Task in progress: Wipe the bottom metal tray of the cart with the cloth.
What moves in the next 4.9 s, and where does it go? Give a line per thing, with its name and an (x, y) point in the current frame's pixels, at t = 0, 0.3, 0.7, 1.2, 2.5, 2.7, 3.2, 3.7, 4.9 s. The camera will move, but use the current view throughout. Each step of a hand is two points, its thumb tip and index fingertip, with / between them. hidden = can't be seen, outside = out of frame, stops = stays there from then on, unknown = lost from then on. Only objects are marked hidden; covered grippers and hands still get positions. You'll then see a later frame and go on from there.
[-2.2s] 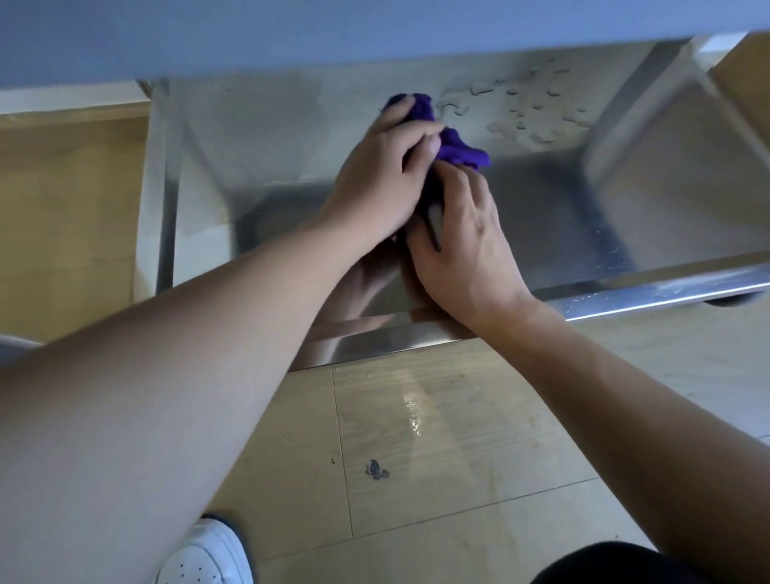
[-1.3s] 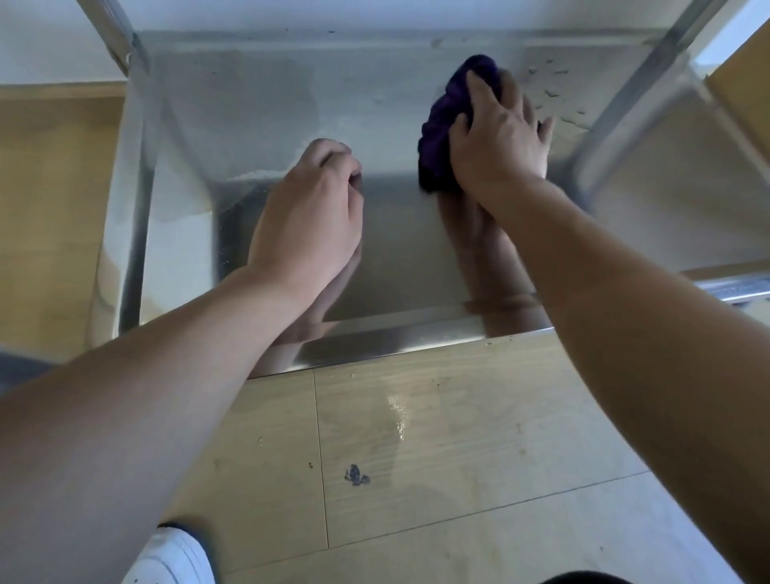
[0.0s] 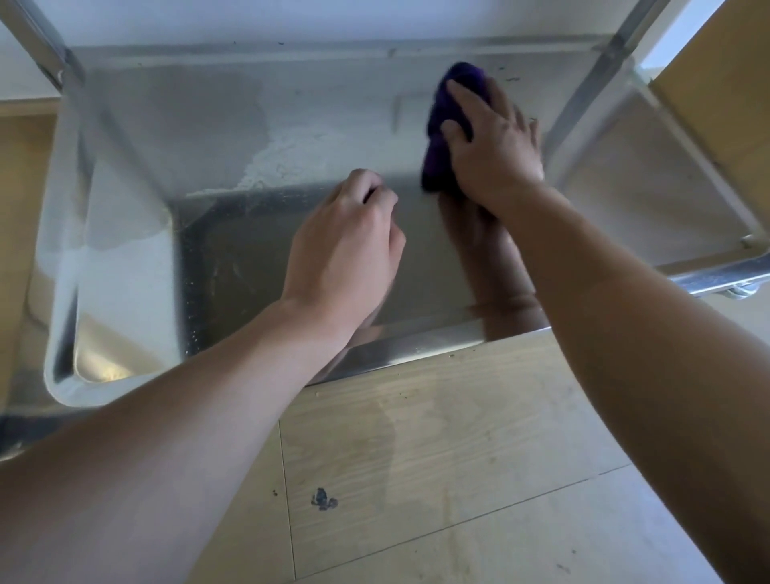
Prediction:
purple cloth: (452, 126) (529, 132) (498, 165) (496, 165) (395, 193) (446, 178) (435, 192) (559, 185) (526, 99)
left hand: (381, 217)/(386, 206) (384, 223)/(389, 211) (387, 248)/(395, 226) (382, 229)/(387, 218) (311, 197)/(318, 166) (284, 212)/(295, 195) (378, 215)/(375, 192) (430, 243)/(431, 229) (425, 203)/(441, 190)
right hand: (451, 123)/(454, 80) (519, 128)/(530, 94) (491, 160)/(496, 126) (484, 164)/(488, 124) (393, 198)/(383, 149) (445, 177)/(449, 133) (437, 196)/(439, 145) (549, 185)/(562, 143) (531, 94)/(530, 61)

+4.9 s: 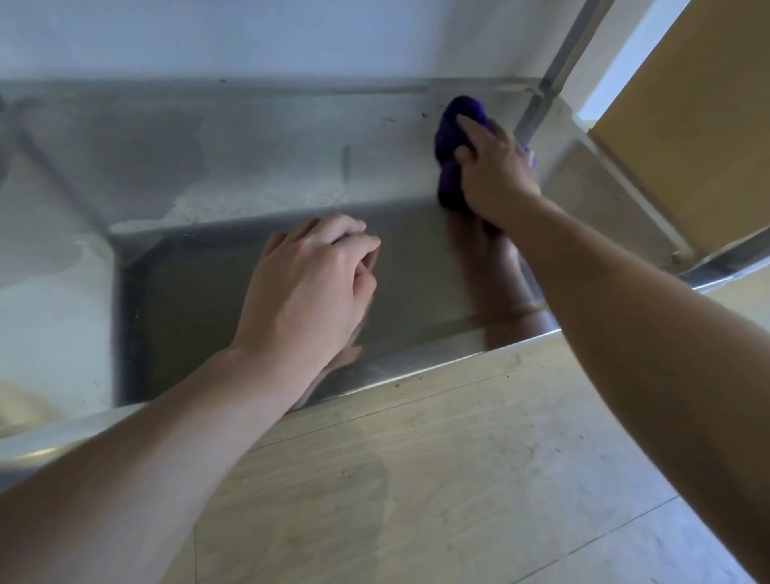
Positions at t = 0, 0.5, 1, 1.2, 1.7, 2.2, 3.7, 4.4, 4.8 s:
purple cloth: (462, 150) (369, 125) (472, 121) (369, 120) (525, 146) (492, 166) (436, 224) (338, 150) (242, 144)
left hand: (350, 263)/(370, 247) (366, 255)/(379, 237) (364, 265)/(380, 258) (365, 267)/(381, 253) (372, 267)/(390, 250) (375, 267)/(392, 247) (254, 282)/(275, 257) (193, 304)/(209, 276) (189, 296)/(207, 271)
right hand: (464, 146)/(463, 115) (369, 123)/(357, 90) (468, 123)/(463, 100) (372, 117)/(361, 88) (522, 142)/(523, 119) (497, 170)/(491, 139) (432, 233)/(432, 190) (327, 164)/(327, 122) (249, 145)/(235, 105)

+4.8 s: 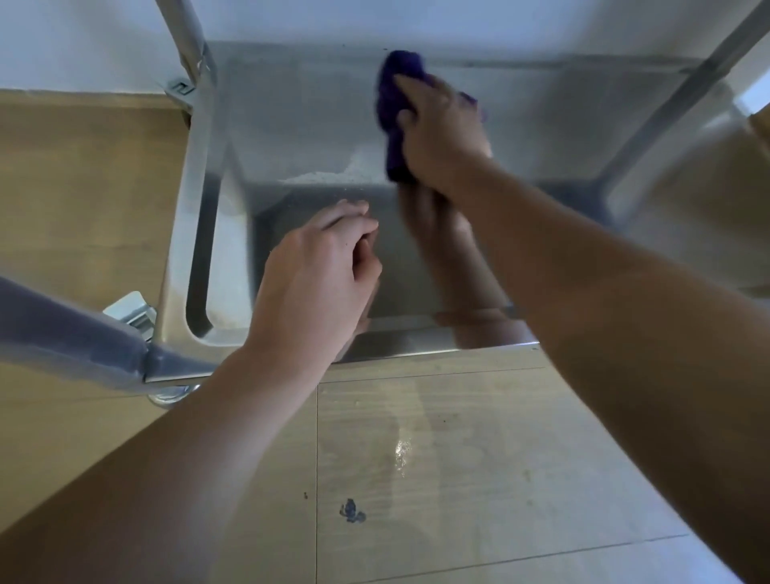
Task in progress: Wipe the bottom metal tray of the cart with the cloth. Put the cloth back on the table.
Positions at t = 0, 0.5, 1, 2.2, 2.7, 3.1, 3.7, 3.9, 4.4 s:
purple cloth: (402, 111) (375, 149) (315, 206) (535, 234) (675, 253) outside hidden hidden hidden
left hand: (368, 238)/(379, 220) (363, 246)/(372, 228) (233, 260)/(245, 234) (451, 307)/(448, 281) (460, 308)/(459, 277) (692, 369)/(671, 321) unknown
right hand: (411, 112)/(402, 73) (381, 159)/(365, 116) (303, 234)/(300, 185) (542, 251)/(543, 205) (669, 267)/(694, 226) outside unknown

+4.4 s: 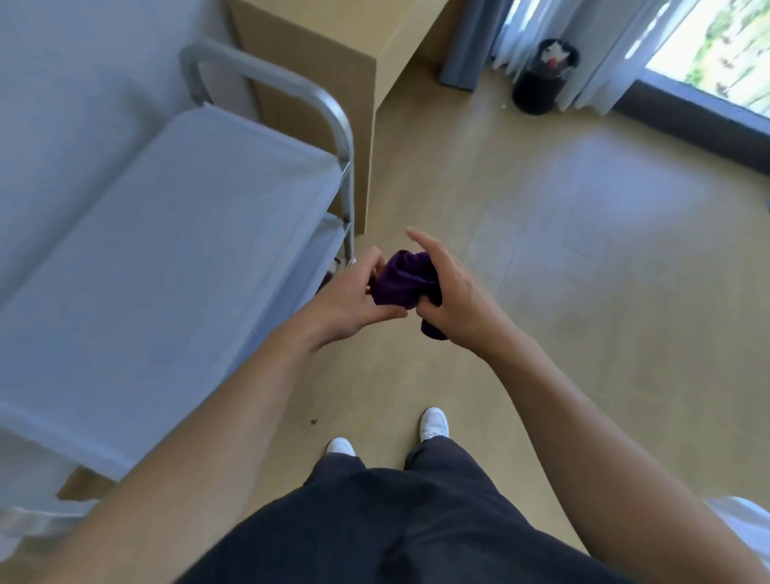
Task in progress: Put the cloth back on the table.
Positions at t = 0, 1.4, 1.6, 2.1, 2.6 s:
purple cloth: (407, 284) (453, 27) outside (355, 4) outside
left hand: (410, 311)/(390, 281) (442, 16)/(438, 6) outside outside outside
right hand: (422, 301)/(412, 231) (470, 12)/(469, 12) outside outside outside

